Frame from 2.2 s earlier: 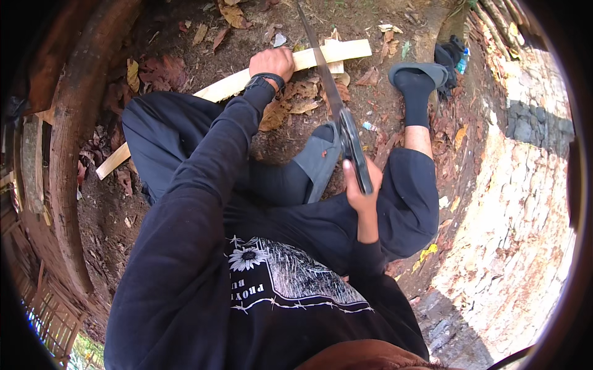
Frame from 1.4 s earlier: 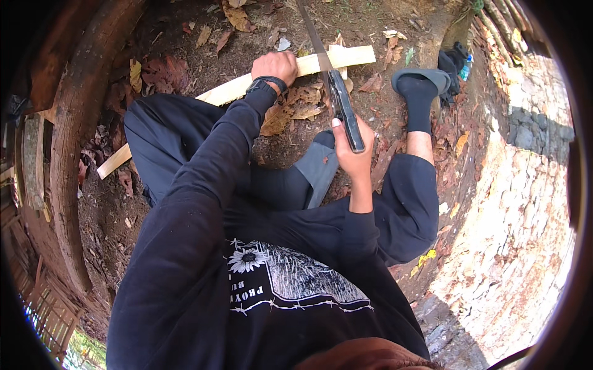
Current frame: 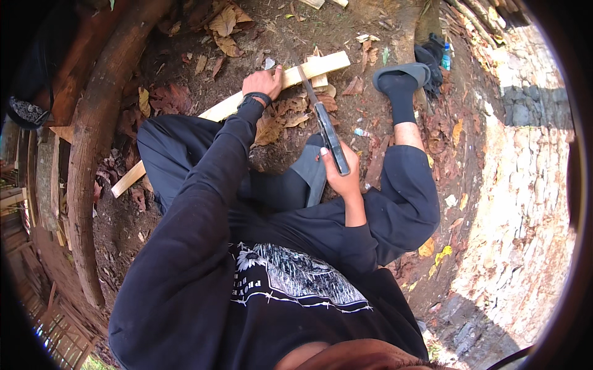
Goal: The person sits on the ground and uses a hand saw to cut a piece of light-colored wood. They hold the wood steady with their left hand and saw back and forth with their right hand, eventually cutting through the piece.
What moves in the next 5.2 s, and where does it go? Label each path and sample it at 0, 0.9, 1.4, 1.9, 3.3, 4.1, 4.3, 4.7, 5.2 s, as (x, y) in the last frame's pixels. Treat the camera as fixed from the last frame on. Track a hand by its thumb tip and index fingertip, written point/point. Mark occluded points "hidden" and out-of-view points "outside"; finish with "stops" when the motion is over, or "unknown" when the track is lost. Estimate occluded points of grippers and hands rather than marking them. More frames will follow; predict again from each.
hand saw with black handle: (317, 105) (328, 111) (330, 124) (320, 99) (337, 135) (338, 138) (340, 119) (345, 151) (318, 105)
long light-colored wooden slat: (231, 104) (223, 100) (219, 110) (223, 111) stops
left hand: (281, 71)/(271, 76) (270, 89)/(257, 74) (280, 90)/(264, 83) (274, 89)/(269, 83) (276, 91)/(270, 85) stops
right hand: (323, 150)/(326, 156) (334, 156)/(339, 162) (347, 180)/(348, 179) (336, 150)/(339, 153) (355, 197)/(357, 196) (359, 200)/(361, 199) (364, 171)/(367, 177) (363, 210)/(366, 210) (336, 159)/(341, 161)

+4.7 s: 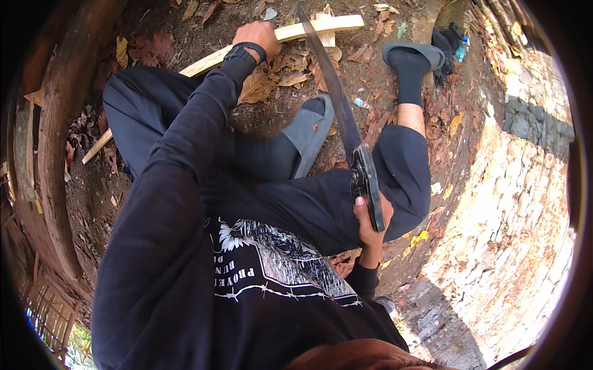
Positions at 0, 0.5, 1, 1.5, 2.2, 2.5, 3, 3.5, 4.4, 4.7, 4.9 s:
hand saw with black handle: (347, 125) (324, 68) (319, 44) (345, 118) (343, 119) (318, 46) (334, 91) (320, 61) (350, 128) (329, 57) (326, 78)
right hand: (357, 192)/(359, 192) (336, 132)/(340, 135) (329, 102)/(333, 106) (357, 185)/(358, 183) (354, 186)/(356, 184) (328, 99)/(331, 102) (348, 155)/(349, 155) (327, 118)/(328, 121) (362, 200)/(363, 204) (339, 124)/(343, 130) (340, 138)/(345, 144)

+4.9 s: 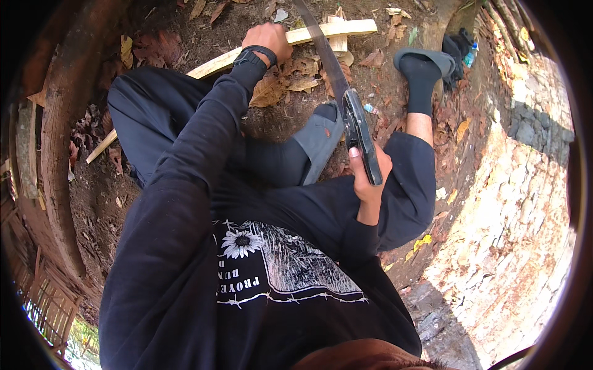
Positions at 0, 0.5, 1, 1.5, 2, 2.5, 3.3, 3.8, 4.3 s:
hand saw with black handle: (339, 85) (339, 69) (351, 120) (351, 125) (344, 109) (344, 97) (334, 65) (347, 92) (326, 47)
right hand: (351, 146)/(356, 152) (349, 133)/(351, 137) (360, 189)/(363, 189) (360, 193)/(362, 185) (352, 175)/(355, 173) (352, 164)/(353, 158) (344, 129)/(345, 129) (358, 154)/(359, 152) (328, 103)/(331, 108)

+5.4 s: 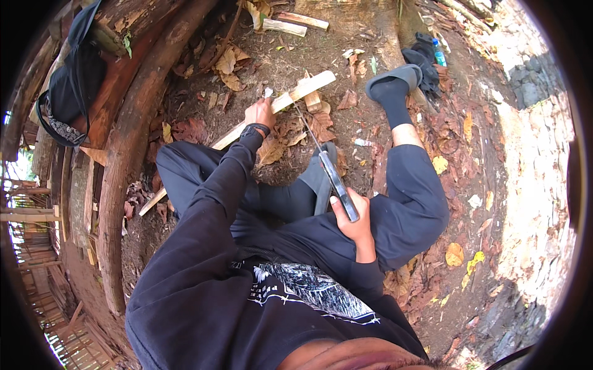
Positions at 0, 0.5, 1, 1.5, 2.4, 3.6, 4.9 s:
hand saw with black handle: (317, 144) (316, 137) (322, 151) (311, 126) (309, 107) (325, 143) (329, 154)
left hand: (277, 112)/(271, 104) (286, 116)/(273, 106) (292, 121)/(275, 113) (286, 121)/(276, 110) stops
right hand: (334, 199)/(342, 204) (338, 194)/(345, 198) (341, 206)/(347, 211) (330, 172)/(337, 178) (339, 157)/(340, 163) (344, 192)/(346, 192) (349, 206)/(350, 204)

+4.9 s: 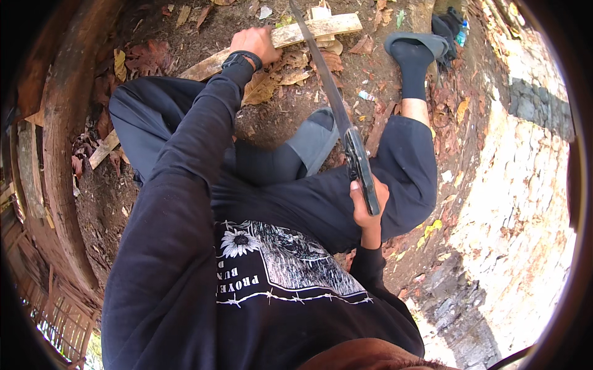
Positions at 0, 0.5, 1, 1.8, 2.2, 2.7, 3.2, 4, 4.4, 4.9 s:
hand saw with black handle: (338, 111) (342, 117) (325, 66) (336, 101) (326, 73) (346, 129) (332, 93) (346, 120) (323, 61) (326, 64)
right hand: (352, 179)/(353, 176) (353, 185)/(356, 183) (340, 128)/(343, 132) (348, 165)/(350, 163) (340, 140)/(344, 145) (356, 201)/(360, 196) (344, 158)/(347, 157) (358, 189)/(360, 184) (336, 125)/(340, 128) (341, 129)/(345, 132)

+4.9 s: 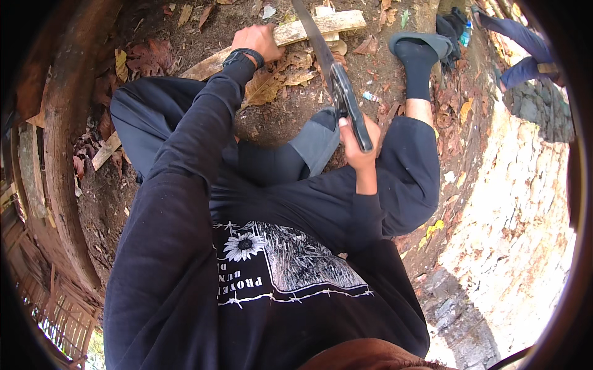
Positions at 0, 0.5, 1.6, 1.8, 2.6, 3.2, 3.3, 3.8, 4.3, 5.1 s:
hand saw with black handle: (327, 63) (346, 110) (342, 107) (345, 99) (324, 54) (326, 68) (319, 44) (331, 61) (342, 98) (332, 77)
right hand: (344, 128)/(348, 132) (360, 178)/(363, 177) (357, 176)/(361, 176) (362, 167)/(364, 167) (337, 114)/(340, 115) (343, 132)/(348, 135) (334, 103)/(338, 106) (347, 124)/(350, 127) (362, 167)/(364, 158) (348, 141)/(350, 139)

